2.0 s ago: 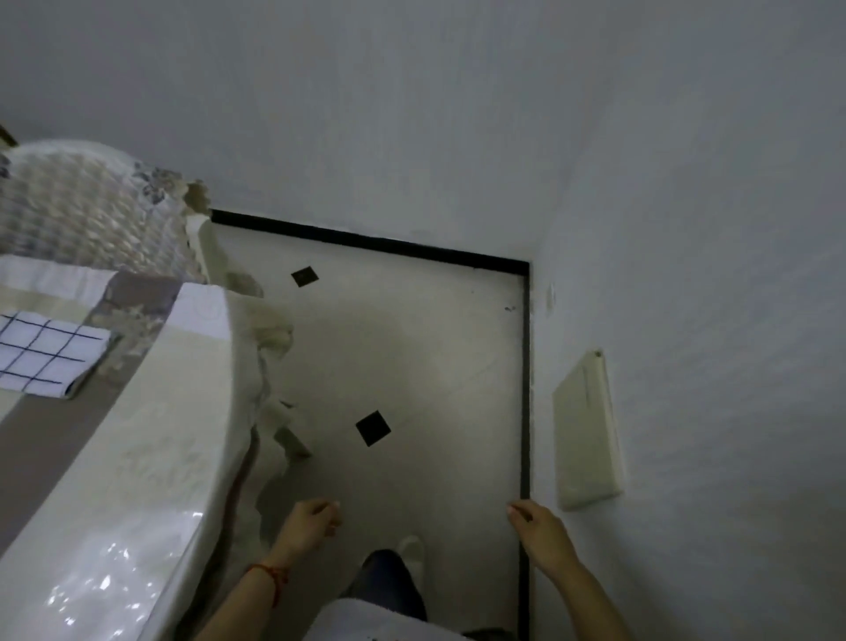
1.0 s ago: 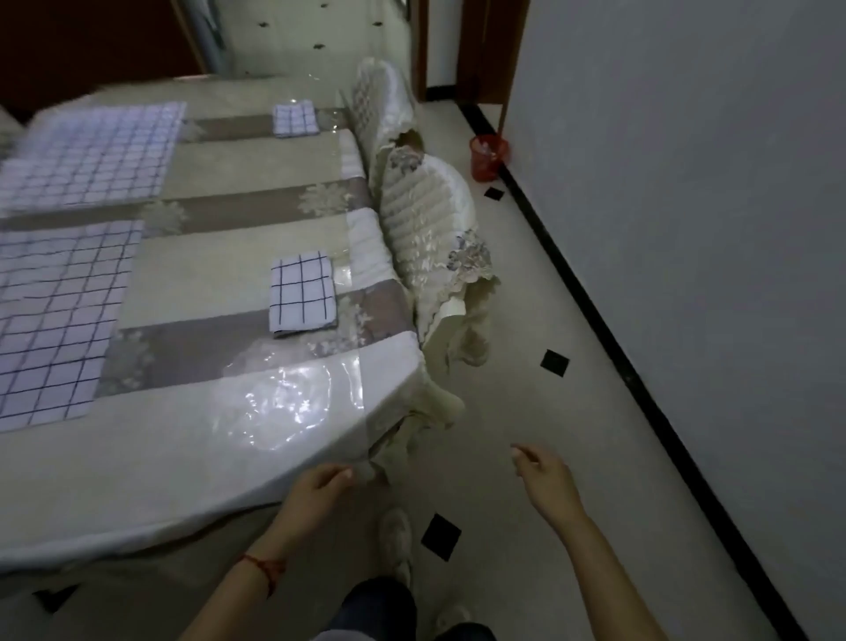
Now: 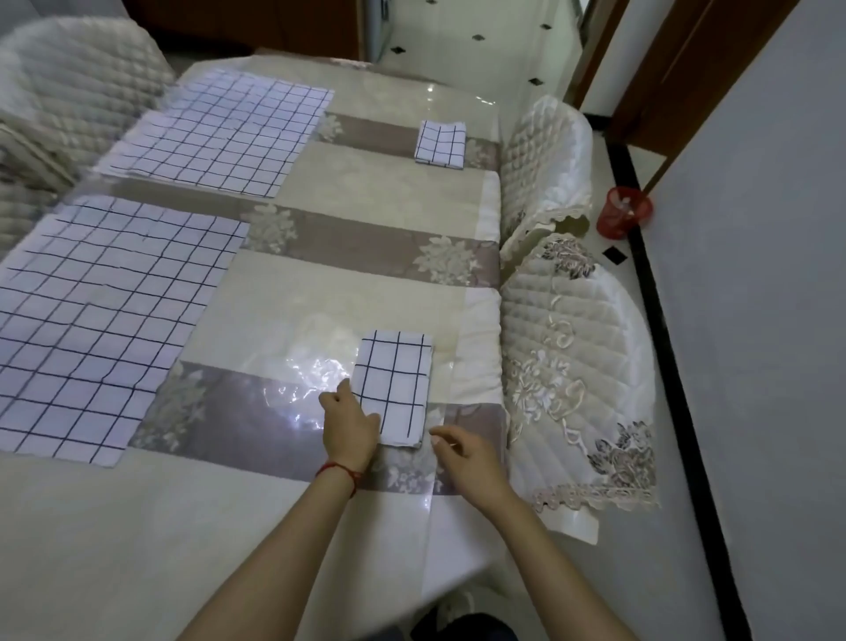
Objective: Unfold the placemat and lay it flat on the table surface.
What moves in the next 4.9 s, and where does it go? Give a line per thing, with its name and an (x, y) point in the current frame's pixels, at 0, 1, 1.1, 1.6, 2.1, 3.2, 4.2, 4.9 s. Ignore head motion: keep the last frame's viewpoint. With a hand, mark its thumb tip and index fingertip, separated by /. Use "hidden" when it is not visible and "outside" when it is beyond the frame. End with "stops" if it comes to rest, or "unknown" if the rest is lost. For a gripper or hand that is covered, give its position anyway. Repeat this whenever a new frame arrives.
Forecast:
white checked placemat: (393, 386) (409, 419) (423, 424) (462, 447) (460, 416) (494, 347) (483, 338) (457, 325)
left hand: (375, 417)/(354, 386) (394, 466)/(378, 458) (394, 468)/(356, 463) (445, 444)/(463, 443) (417, 480)/(426, 467) (450, 361)/(421, 373) (437, 350)/(390, 348) (422, 245)/(417, 276)
right hand: (436, 435)/(428, 428) (447, 368)/(468, 377) (442, 382)/(483, 387) (464, 476)/(486, 463) (488, 363)/(521, 353) (496, 289)/(514, 290) (491, 204)/(553, 190) (495, 214)/(500, 217)

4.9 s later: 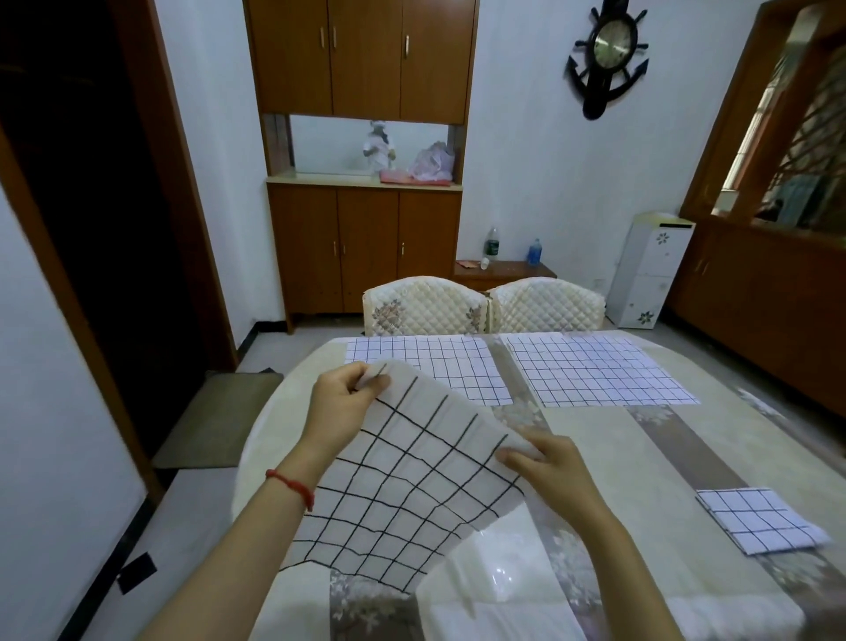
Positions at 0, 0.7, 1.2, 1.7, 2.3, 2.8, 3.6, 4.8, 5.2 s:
white checked placemat: (412, 476) (456, 525) (449, 517) (442, 453) (420, 379) (432, 444) (437, 490) (440, 504) (445, 504)
left hand: (388, 373)/(384, 388) (434, 392)/(437, 426) (406, 413)/(408, 429) (319, 391)/(324, 395) (288, 327)/(291, 324) (298, 488)/(309, 479) (298, 554)/(306, 550) (313, 575)/(315, 578) (355, 535)/(340, 524)
right hand: (496, 452)/(507, 465) (439, 424)/(469, 443) (435, 432)/(453, 446) (522, 365)/(525, 374) (565, 344)/(562, 345) (578, 490)/(566, 467) (574, 526)/(573, 520) (575, 553)/(586, 558) (584, 508)/(590, 524)

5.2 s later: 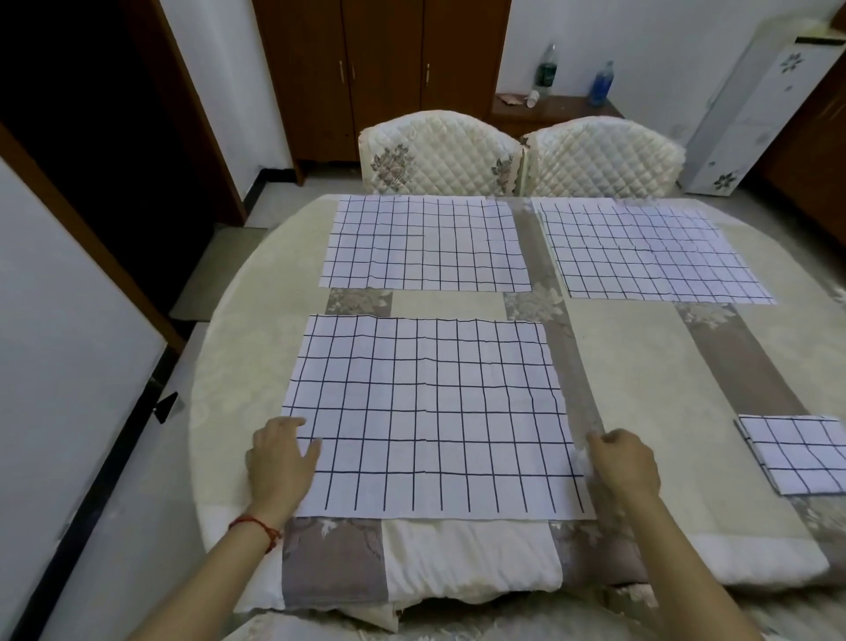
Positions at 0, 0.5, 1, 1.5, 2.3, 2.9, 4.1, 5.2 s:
white checked placemat: (798, 452) (798, 452) (798, 452) (798, 452) (798, 452) (798, 452) (767, 453) (836, 400)
left hand: (316, 439)/(301, 424) (399, 428)/(380, 404) (433, 393)/(428, 379) (403, 370)/(394, 351) (405, 417)/(396, 410) (438, 448)/(430, 433) (768, 429)/(740, 404) (820, 383)/(842, 392)
right hand: (593, 434)/(595, 450) (482, 422)/(494, 390) (439, 390)/(439, 369) (472, 368)/(477, 349) (459, 425)/(466, 394) (533, 446)/(538, 424) outside outside

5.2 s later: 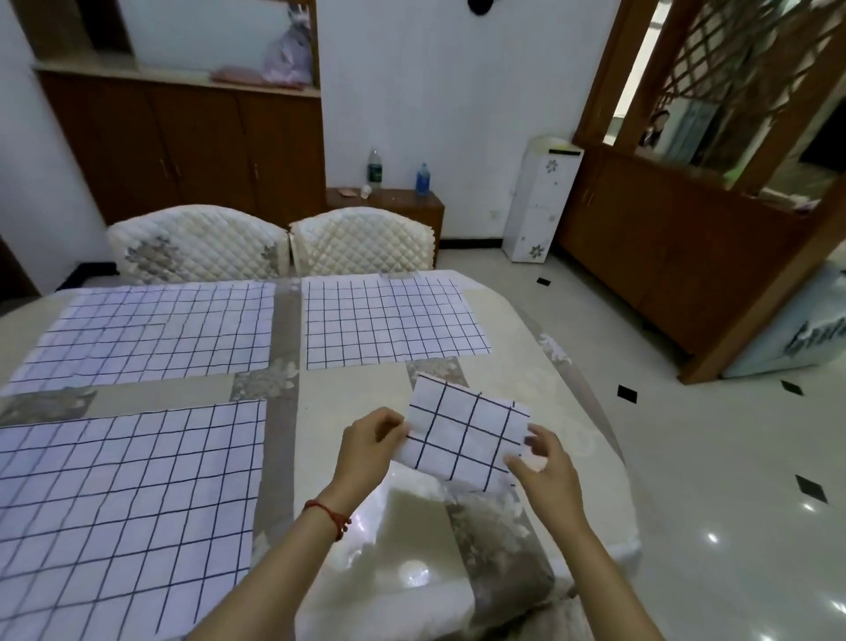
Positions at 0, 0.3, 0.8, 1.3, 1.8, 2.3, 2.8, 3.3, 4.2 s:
white checked placemat: (463, 434) (383, 437) (406, 430) (397, 428) (411, 444) (382, 422) (418, 437) (387, 386) (468, 439)
left hand: (407, 424)/(409, 430) (397, 388)/(397, 394) (397, 379)/(383, 393) (373, 356)/(377, 392) (372, 360)/(378, 380) (311, 369)/(319, 374) (415, 371)/(408, 354) (310, 282)/(317, 302) (425, 353)/(433, 361)
right hand: (504, 455)/(517, 430) (449, 378)/(469, 330) (453, 364)/(451, 353) (400, 363)/(419, 374) (365, 387)/(379, 394) (426, 335)/(423, 344) (401, 341)/(395, 343) (498, 361)/(496, 370) (416, 377)/(467, 373)

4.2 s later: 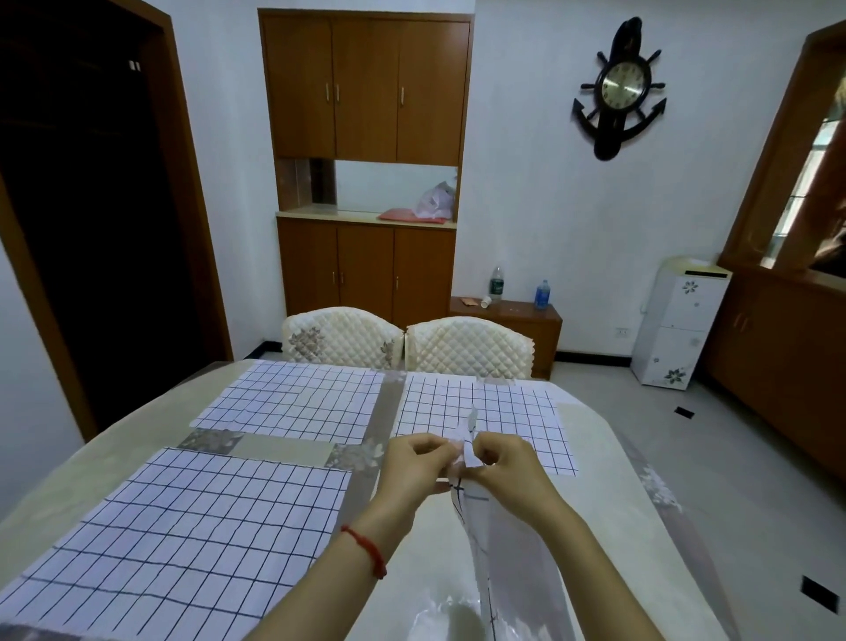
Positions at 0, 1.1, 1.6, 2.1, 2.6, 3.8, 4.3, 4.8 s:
white checked placemat: (496, 542) (486, 425) (475, 502) (472, 537) (475, 546) (470, 563) stops
left hand: (458, 443)/(463, 452) (362, 361)/(361, 359) (346, 518)/(351, 512) (337, 577)/(346, 565) (341, 588)/(340, 579) (328, 619)/(326, 605) (468, 550)/(473, 524) (453, 520)/(441, 504)
right hand: (449, 464)/(488, 467) (627, 402)/(626, 404) (641, 568)/(628, 548) (641, 630)/(621, 602) (623, 635)/(620, 627) outside (477, 540)/(479, 524) (516, 519)/(521, 505)

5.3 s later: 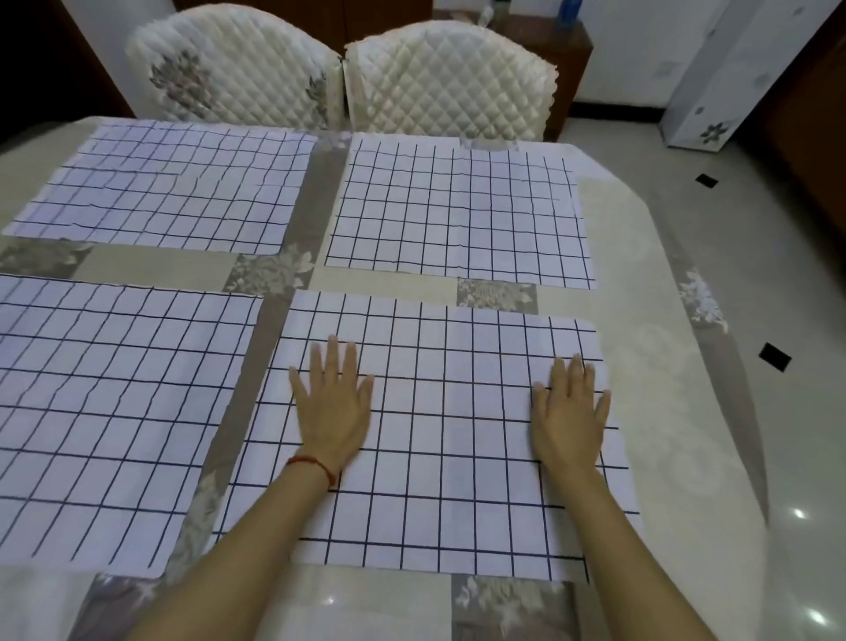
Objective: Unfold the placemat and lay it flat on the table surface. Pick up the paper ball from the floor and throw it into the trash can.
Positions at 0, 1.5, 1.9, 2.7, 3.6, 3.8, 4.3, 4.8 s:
left hand: (367, 371)/(349, 339) outside outside outside outside (819, 545)/(842, 561) (698, 436)/(691, 441) (620, 447)/(613, 432)
right hand: (542, 381)/(558, 358) outside outside outside outside outside (799, 489)/(787, 488) (653, 494)/(644, 477)

